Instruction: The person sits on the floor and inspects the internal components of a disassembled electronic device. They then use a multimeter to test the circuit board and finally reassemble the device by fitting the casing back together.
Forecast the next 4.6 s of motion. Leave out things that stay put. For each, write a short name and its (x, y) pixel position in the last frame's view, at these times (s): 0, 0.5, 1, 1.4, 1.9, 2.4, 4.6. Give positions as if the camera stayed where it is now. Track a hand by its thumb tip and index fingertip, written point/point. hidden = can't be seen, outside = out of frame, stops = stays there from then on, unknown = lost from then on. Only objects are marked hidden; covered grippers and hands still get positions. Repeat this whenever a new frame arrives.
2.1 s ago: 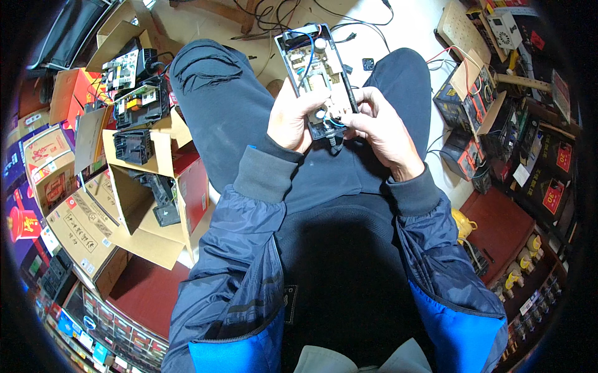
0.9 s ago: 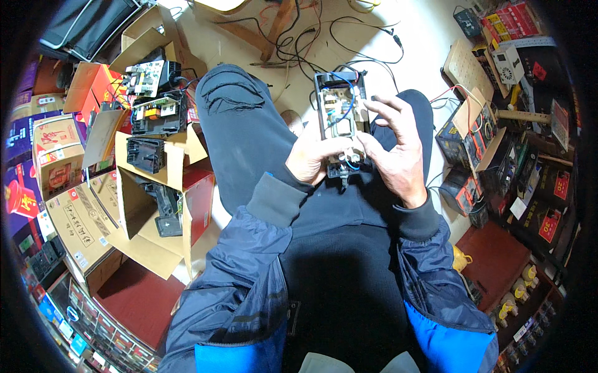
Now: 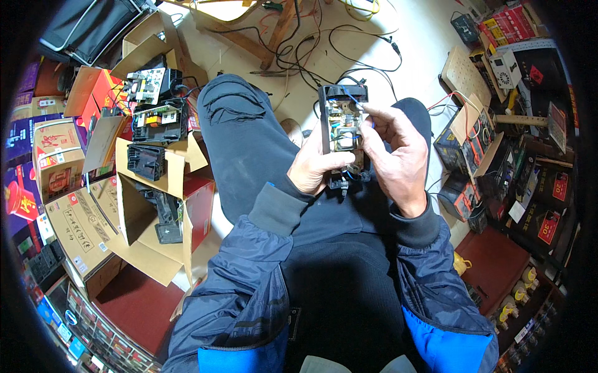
left hand: (354, 158)/(351, 113) (361, 160)/(355, 115) (359, 162)/(354, 119) (359, 160)/(355, 120) (366, 164)/(354, 119) (365, 164)/(347, 112) (326, 138)/(338, 118)
right hand: (363, 130)/(365, 108) (362, 115)/(367, 110) (359, 106)/(366, 106) (354, 109)/(359, 109) (366, 108)/(374, 104) (366, 105)/(367, 99) (350, 159)/(351, 145)

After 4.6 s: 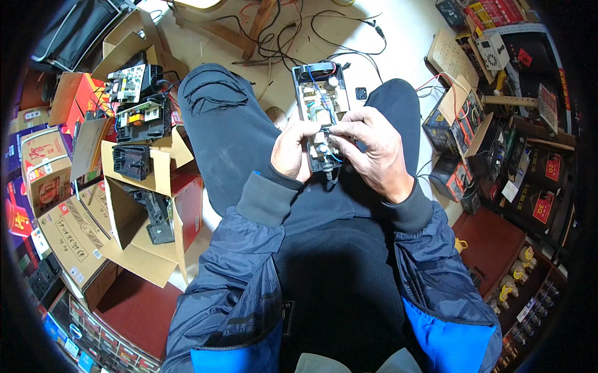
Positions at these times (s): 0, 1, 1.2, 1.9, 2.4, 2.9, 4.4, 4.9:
open black charger case with circuit board: (323, 116) (324, 116) (325, 117) (323, 118) (328, 120) (328, 120) (282, 72) (263, 54)
left hand: (312, 122)/(323, 101) (314, 126)/(324, 99) (319, 127)/(328, 100) (330, 129)/(329, 98) (331, 133)/(332, 102) (336, 138)/(335, 103) (260, 70)/(293, 51) (260, 56)/(278, 33)
right hand: (338, 142)/(339, 128) (343, 137)/(344, 124) (346, 133)/(342, 114) (347, 125)/(352, 90) (346, 124)/(350, 93) (346, 124)/(348, 96) (371, 115)/(379, 86) (350, 114)/(358, 85)

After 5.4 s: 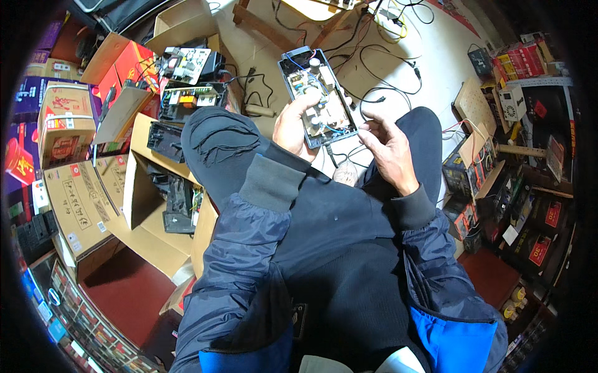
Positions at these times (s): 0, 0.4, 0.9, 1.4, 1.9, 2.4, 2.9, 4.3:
open black charger case with circuit board: (318, 96) (289, 107) (252, 100) (197, 85) (245, 78) (253, 84) (253, 93) (297, 104)
left hand: (313, 93)/(331, 85) (282, 103)/(300, 92) (249, 101)/(257, 77) (190, 87)/(202, 63) (238, 78)/(243, 63) (254, 88)/(257, 71) (249, 95)/(250, 75) (296, 116)/(312, 87)
right hand: (360, 135)/(363, 115) (340, 134)/(340, 118) (327, 130)/(313, 120) (321, 125)/(313, 116) (284, 119)/(282, 129) (293, 126)/(292, 138) (311, 115)/(309, 117) (330, 79)/(329, 61)

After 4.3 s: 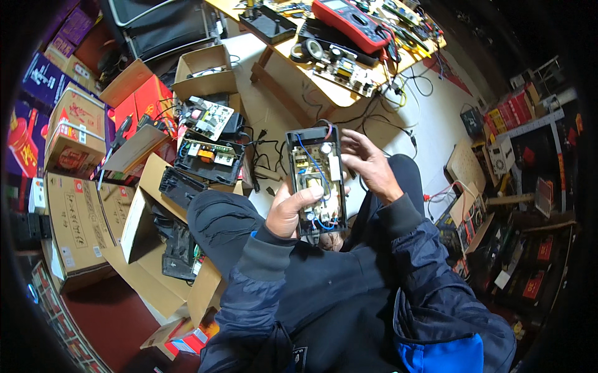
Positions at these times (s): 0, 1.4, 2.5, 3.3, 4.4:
open black charger case with circuit board: (316, 180) (329, 152) (312, 168) (296, 164) (297, 163)
long black plastic cover: (329, 39) (329, 39) (329, 39) (329, 39) (352, 10)
black power cord: (360, 119) (353, 104) (392, 173) (337, 160) (337, 160)
left hand: (317, 192)/(328, 165) (278, 169)/(329, 78) (294, 173)/(320, 145) (294, 165)/(302, 147) (296, 166)/(307, 149)
right hand: (342, 156)/(342, 137) (396, 150)/(397, 148) (406, 142)/(400, 135) (376, 61)/(373, 56) (401, 26)/(392, 31)

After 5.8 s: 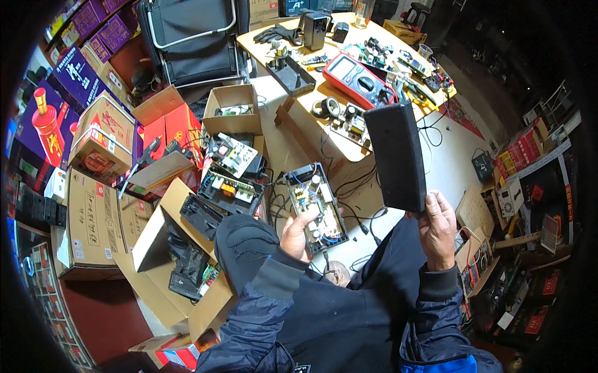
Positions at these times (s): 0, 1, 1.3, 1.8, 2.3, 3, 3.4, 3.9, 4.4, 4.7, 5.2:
open black charger case with circuit board: (316, 207) (304, 202) (300, 205) (299, 208) (302, 210) (307, 203) stops
long black plastic cover: (395, 157) (327, 40) (332, 42) (342, 44) (342, 44) (342, 44) (342, 44) (342, 44) (344, 44) (354, 31) (381, 14)
left hand: (315, 211)/(327, 197) (300, 205)/(309, 190) (297, 206)/(302, 190) (297, 211)/(303, 194) (301, 213)/(309, 198) (306, 207)/(311, 191) stops
right hand: (432, 195)/(416, 196) (349, 50)/(353, 47) (331, 63)/(332, 47) (361, 191)/(359, 184) (371, 208)/(369, 201) (383, 70)/(383, 68) (404, 60)/(404, 56) (404, 66)/(406, 63) (374, 53)/(374, 47) (385, 50)/(386, 45) (410, 37)/(402, 45)

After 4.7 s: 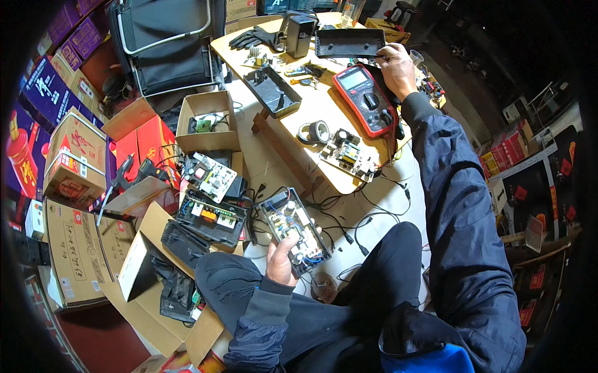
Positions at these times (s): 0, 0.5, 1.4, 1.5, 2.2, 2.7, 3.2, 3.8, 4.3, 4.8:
long black plastic cover: (349, 43) (385, 27) (384, 43) (374, 43) (312, 59) stops
black plastic case half: (380, 82) (380, 82) (380, 82) (380, 82) (380, 82) (378, 70) (391, 41) (380, 81) (279, 69) (285, 76)
right hand: (377, 58)/(378, 53) (408, 48)/(397, 55) (387, 38)/(371, 50) (373, 36)/(360, 49) (374, 50)/(384, 45) (399, 68)/(402, 65) (403, 63)/(398, 59) (400, 96)/(387, 96) (299, 65)/(293, 72) (357, 97)/(351, 94)

